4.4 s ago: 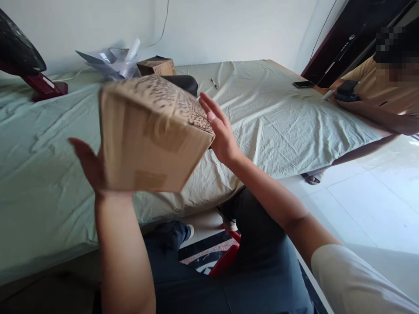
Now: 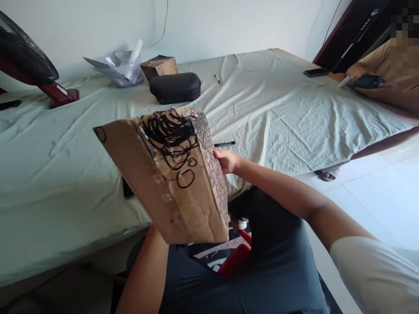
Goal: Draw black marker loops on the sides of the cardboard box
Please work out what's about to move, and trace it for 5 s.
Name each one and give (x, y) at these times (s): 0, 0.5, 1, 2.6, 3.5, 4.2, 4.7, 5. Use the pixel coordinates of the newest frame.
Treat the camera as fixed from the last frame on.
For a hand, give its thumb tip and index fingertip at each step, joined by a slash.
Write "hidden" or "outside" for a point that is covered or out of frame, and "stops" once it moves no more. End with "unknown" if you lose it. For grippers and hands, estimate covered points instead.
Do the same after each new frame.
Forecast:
cardboard box with black loops: hidden (190, 130) (180, 143) (165, 143) (152, 151) (150, 152) (160, 147) (166, 155)
black marker: (225, 144) (225, 144) (225, 144) (225, 144) (210, 144) (218, 136) (207, 148) (208, 145)

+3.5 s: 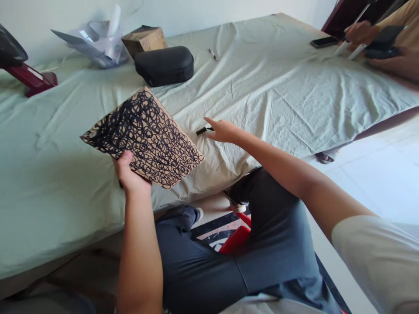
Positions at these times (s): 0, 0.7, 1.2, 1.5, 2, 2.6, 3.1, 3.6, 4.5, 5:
cardboard box with black loops: (144, 140) (141, 140) (151, 134) (159, 142) (159, 143) (175, 143) (177, 144) (177, 144) (180, 142) (170, 141)
black marker: (207, 130) (214, 119) (203, 133) (204, 130) (202, 128) (241, 124) (227, 136) (232, 139) (247, 131) (253, 153)
left hand: (127, 152)/(134, 137) (114, 158)/(121, 139) unknown
right hand: (211, 135)/(206, 118) (196, 128)/(201, 115) (185, 147)/(194, 129) (187, 140)/(195, 126) (186, 132)/(191, 126) (210, 112)/(191, 103) (199, 131)/(190, 124) (202, 133)/(198, 129) (207, 117)/(215, 129) (208, 153)/(201, 156)

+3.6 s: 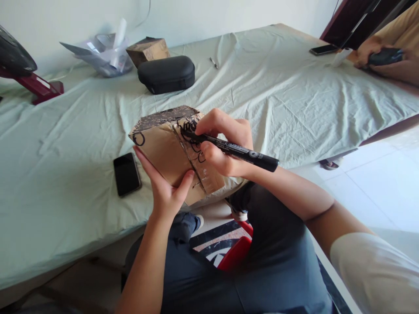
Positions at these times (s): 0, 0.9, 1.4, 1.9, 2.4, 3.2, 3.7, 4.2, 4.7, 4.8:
cardboard box with black loops: (175, 153) (178, 151) (168, 150) (158, 141) (146, 142) (152, 147) stops
black marker: (230, 149) (247, 143) (252, 167) hidden hidden (212, 138) (207, 139) (220, 135) (217, 120) (217, 120)
black marker cap: (203, 141) (203, 141) (203, 141) (203, 141) (203, 141) (203, 141) (201, 141) (207, 125) (216, 104) (216, 105)
left hand: (195, 175)/(132, 143) (198, 177)/(138, 147) (186, 172)/(124, 144) (170, 188)/(111, 148) (161, 177)/(108, 138) (163, 175)/(114, 133) (163, 174)/(112, 133) (164, 174)/(116, 131) (164, 175)/(116, 133) (163, 177)/(116, 133)
right hand: (199, 144)/(195, 140) (203, 131)/(212, 142) (203, 169)/(197, 172) unknown

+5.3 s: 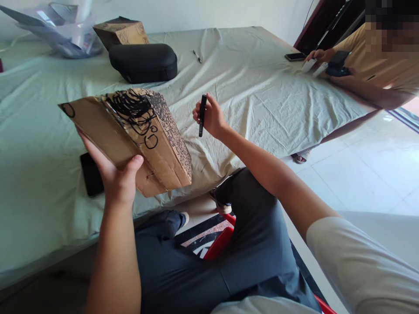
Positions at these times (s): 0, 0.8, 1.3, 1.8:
black marker: (202, 116) (204, 125) (200, 123) (196, 121)
black marker cap: (204, 101) (203, 111) hidden hidden
right hand: (205, 84)/(201, 107) (199, 99)/(200, 111) (188, 110)/(201, 121) (189, 110)/(200, 124)

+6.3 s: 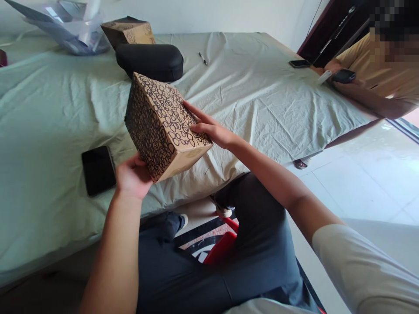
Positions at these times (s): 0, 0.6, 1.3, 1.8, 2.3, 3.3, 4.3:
cardboard box with black loops: (165, 126) (126, 105) (147, 113) (161, 117) (157, 123) (151, 125) (153, 124)
left hand: (147, 162)/(146, 156) (147, 161)/(130, 144) unknown
right hand: (189, 128)/(174, 102) (186, 150)/(171, 115) unknown

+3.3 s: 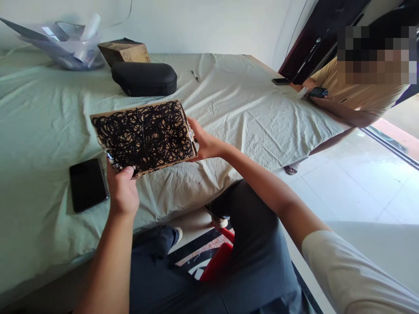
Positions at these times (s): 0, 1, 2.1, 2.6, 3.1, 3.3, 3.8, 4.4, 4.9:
cardboard box with black loops: (145, 138) (147, 136) (150, 133) (146, 133) (136, 156) (131, 155) (129, 155) (124, 155) (105, 150)
left hand: (137, 169)/(128, 143) (136, 166)/(134, 144) (136, 160)/(134, 148) (121, 169)/(124, 150) (132, 169)/(94, 139) (127, 165)/(93, 139) (119, 168)/(94, 144) (90, 168)/(106, 147) (58, 174)/(78, 138)
right hand: (182, 165)/(176, 117) (183, 165)/(176, 116) (184, 162)/(179, 114) (182, 165)/(176, 115) (184, 141)/(178, 135) (198, 141)/(195, 135) (198, 141)/(196, 140) (193, 141)/(191, 140) (194, 140)/(192, 138)

